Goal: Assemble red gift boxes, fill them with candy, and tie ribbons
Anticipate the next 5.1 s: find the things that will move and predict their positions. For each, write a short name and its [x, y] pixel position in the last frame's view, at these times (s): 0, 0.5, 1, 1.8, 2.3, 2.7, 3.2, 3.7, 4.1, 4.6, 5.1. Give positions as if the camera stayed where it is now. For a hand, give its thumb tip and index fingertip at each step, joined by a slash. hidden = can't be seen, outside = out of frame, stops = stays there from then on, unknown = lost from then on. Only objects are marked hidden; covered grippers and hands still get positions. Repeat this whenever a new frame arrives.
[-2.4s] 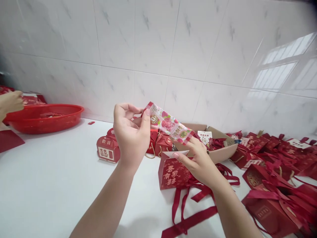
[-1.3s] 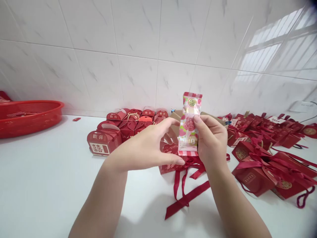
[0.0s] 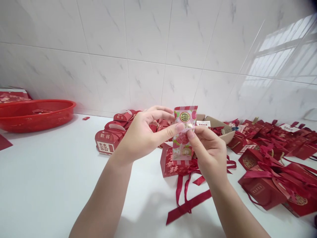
pink candy packet: [184, 134] [181, 137] [183, 133] [181, 133] [185, 136] [179, 135] [180, 132] [179, 130] [176, 128] [156, 113] [157, 115]
left hand: [186, 126]/[181, 125] [182, 123]/[176, 129] [184, 124]/[188, 125] [181, 126]/[190, 119] [184, 138]/[194, 124] [178, 123]/[183, 130] [179, 117]/[184, 122] [176, 115]/[177, 116] [174, 116]/[171, 118] [151, 107]/[148, 106] [152, 106]/[150, 106]
right hand: [189, 133]/[184, 131] [182, 131]/[176, 130] [184, 127]/[181, 129] [182, 133]/[177, 143] [182, 147]/[180, 154] [180, 144]/[176, 151] [181, 130]/[177, 139] [182, 132]/[176, 141] [181, 133]/[176, 139] [188, 131]/[185, 135] [183, 147]/[184, 146]

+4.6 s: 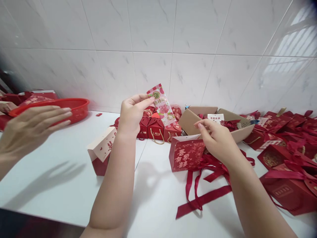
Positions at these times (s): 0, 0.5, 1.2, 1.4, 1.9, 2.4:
pink candy packet: [162, 106] [163, 108] [169, 142] [167, 159] [149, 162] hidden
red gift box with gold characters: [187, 154] [187, 155] [187, 158] [187, 161] [190, 171] [186, 175]
left hand: [157, 99]/[153, 98] [158, 98]/[155, 98] [184, 125]/[181, 130] [187, 146]/[184, 151] [176, 143]/[174, 143] unknown
right hand: [198, 125]/[194, 129] [192, 141]/[193, 141] [194, 155]/[190, 146] [196, 163]/[191, 150] [201, 178]/[202, 172] [195, 185]/[189, 169]

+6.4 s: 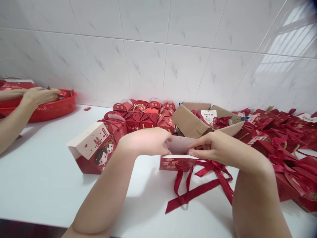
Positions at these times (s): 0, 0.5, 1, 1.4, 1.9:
red gift box with gold characters: [179, 156] [178, 156] [180, 158] [181, 162] [179, 161]
left hand: [165, 151]/[165, 151] [165, 151]/[168, 140] [171, 150]/[170, 152] [171, 150]/[168, 156] [153, 148]/[170, 145]
right hand: [192, 153]/[197, 160] [194, 156]/[203, 162] [190, 158]/[198, 164] [190, 164]/[199, 171] [196, 171]/[201, 176]

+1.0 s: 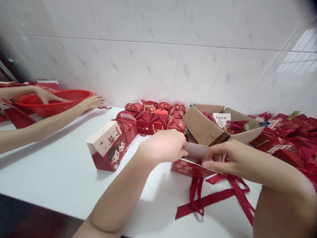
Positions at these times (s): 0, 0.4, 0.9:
left hand: [184, 153]/[182, 155] [184, 154]/[180, 159] [166, 150]/[182, 147]
right hand: [205, 163]/[213, 171] [205, 170]/[214, 178] [212, 177]/[217, 184]

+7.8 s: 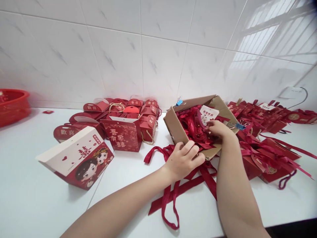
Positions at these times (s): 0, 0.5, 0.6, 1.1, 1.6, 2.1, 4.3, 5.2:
cardboard box of ribbons: [201, 128] [200, 126] [200, 126] [191, 129] [195, 128] stops
dark red handle strap: hidden hidden hidden [206, 110] [222, 114] [196, 129] hidden hidden
left hand: [195, 156]/[199, 156] [191, 151]/[196, 150] [191, 152]/[197, 151] [173, 141]/[183, 123] [180, 133]/[187, 133] [164, 121]/[164, 125] [247, 191]/[244, 197] [126, 107]/[123, 107]
right hand: [202, 127]/[204, 126] [202, 125]/[204, 127] [203, 124]/[204, 125] [206, 108]/[207, 111] [181, 110]/[181, 107] [173, 123]/[172, 112] unknown

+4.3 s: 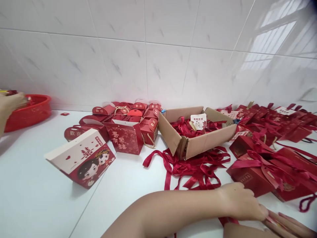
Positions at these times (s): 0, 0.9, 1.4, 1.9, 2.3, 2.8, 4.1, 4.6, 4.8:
gift box with cartoon couple: [84, 159] [84, 159] [84, 159] [113, 178] [122, 189] [119, 191] [130, 188] [136, 177] [136, 170]
dark red handle strap: hidden hidden hidden [197, 113] [132, 177] [141, 203] [146, 202] [143, 144] [141, 140]
left hand: [255, 208]/[252, 215] [126, 111]/[123, 111] [82, 140]/[64, 122] [98, 169]/[88, 151] [114, 175]/[117, 175] [114, 211]/[120, 211] [116, 198]/[120, 199] [128, 148]/[125, 144] [114, 133]/[117, 140]

